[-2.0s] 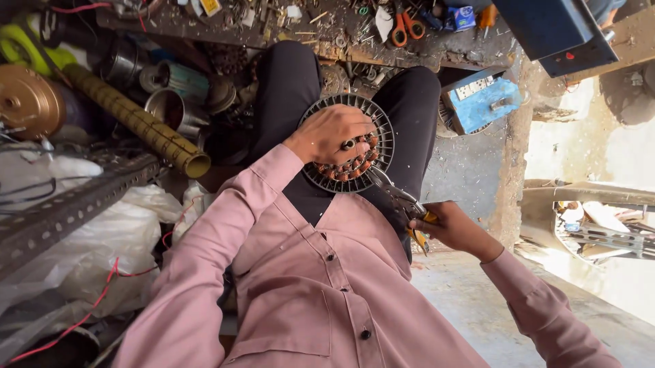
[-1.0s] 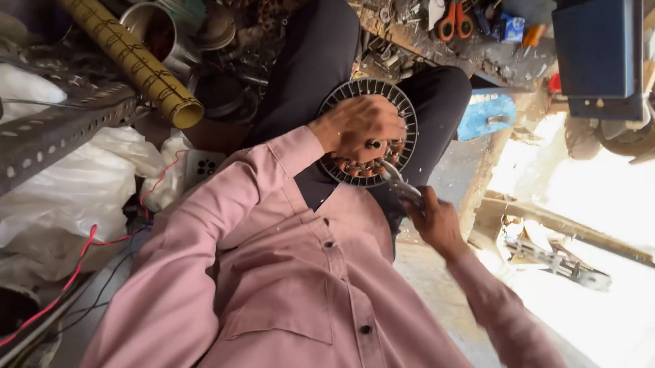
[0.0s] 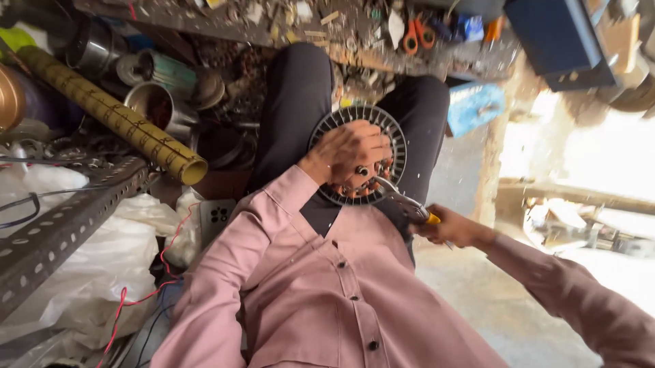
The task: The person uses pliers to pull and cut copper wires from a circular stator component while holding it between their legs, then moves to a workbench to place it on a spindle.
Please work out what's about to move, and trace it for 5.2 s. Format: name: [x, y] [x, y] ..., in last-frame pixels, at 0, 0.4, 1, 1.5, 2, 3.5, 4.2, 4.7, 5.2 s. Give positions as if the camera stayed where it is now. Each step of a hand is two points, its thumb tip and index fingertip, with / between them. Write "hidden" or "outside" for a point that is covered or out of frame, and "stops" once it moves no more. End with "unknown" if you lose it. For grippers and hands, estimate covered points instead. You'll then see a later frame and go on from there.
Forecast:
yellow-handled pliers: [411, 205] [401, 215] [419, 217] [404, 204] [398, 187] [422, 213] [417, 219] outside hidden
copper-wound stator with shaft: [359, 168] [361, 173] [360, 159] [360, 160] [354, 154] [350, 163] [350, 150] [360, 144] [391, 155]
left hand: [374, 169]/[387, 156] [370, 172]/[392, 158] [378, 155]/[385, 133] [379, 154]/[385, 144] [370, 143]/[377, 135] [360, 155]/[375, 143] [363, 142]/[352, 111] [369, 145]/[365, 151] [303, 113]/[316, 153]
right hand: [411, 231]/[419, 226] [393, 222]/[407, 217] [418, 239]/[434, 241] [404, 226]/[418, 227] [402, 207]/[408, 200] [408, 219]/[415, 216] [408, 214]/[418, 223] [419, 0]/outside [426, 102]/[409, 80]

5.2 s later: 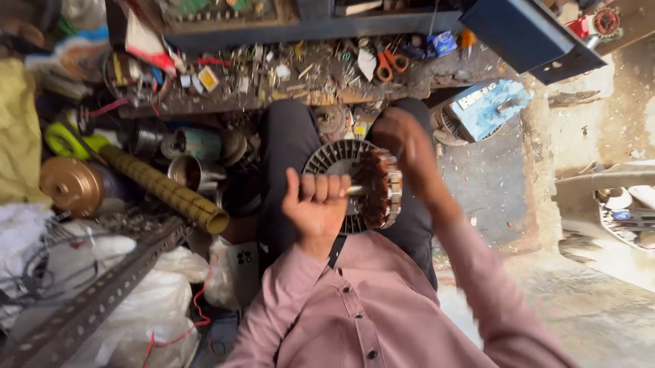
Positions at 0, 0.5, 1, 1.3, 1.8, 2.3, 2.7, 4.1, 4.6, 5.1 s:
copper-wound stator with shaft: [377, 189] [375, 192] [352, 194] [347, 194] [342, 201] [344, 213] [344, 215] [364, 194] stops
black ribbed plastic spool: [346, 186] [346, 186] [339, 190] [342, 191] [347, 190] [348, 199] [345, 201] [371, 163] [369, 164] [376, 164]
left hand: [289, 168]/[307, 200] [319, 205]/[322, 178] [305, 195]/[308, 177] [305, 188]/[307, 171] [352, 145]/[349, 134] [351, 165]/[342, 149] [343, 162]/[339, 148] [290, 137]/[317, 132] [285, 139]/[310, 129] [293, 136]/[313, 125]
right hand: [400, 135]/[386, 115] [407, 175]/[369, 152] [347, 231]/[342, 160] [343, 226]/[330, 162] [336, 230]/[327, 178] [347, 244]/[329, 187] [344, 244]/[330, 184] unknown

